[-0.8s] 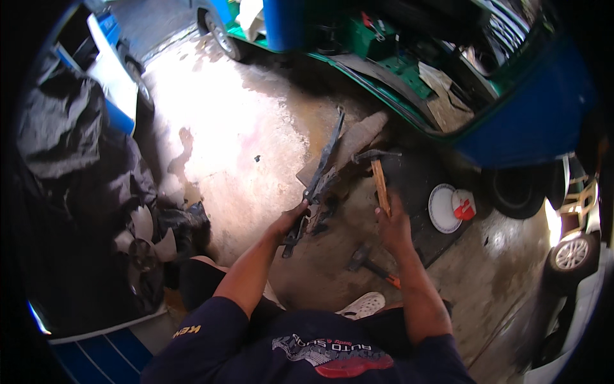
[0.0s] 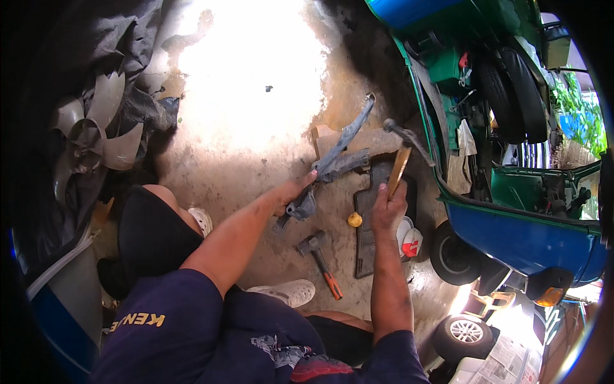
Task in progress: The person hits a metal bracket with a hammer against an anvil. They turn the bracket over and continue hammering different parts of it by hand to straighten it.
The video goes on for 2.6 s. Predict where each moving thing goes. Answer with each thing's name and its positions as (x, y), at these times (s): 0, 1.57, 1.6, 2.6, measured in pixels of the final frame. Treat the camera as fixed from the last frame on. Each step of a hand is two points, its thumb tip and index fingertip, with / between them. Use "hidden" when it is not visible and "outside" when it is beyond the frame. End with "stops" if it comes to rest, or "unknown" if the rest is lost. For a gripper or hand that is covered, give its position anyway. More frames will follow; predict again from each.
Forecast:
gray metal bracket: (324, 167) (333, 165) (335, 165) (355, 176)
wooden-handled hammer: (401, 158) (396, 137) (409, 137) (439, 198)
left hand: (318, 171)/(314, 193) (330, 172)/(335, 192) (330, 173)/(335, 193) (343, 209)/(334, 201)
right hand: (383, 185)/(388, 181) (393, 164)/(398, 162) (399, 161)/(403, 160) (418, 216)/(429, 206)

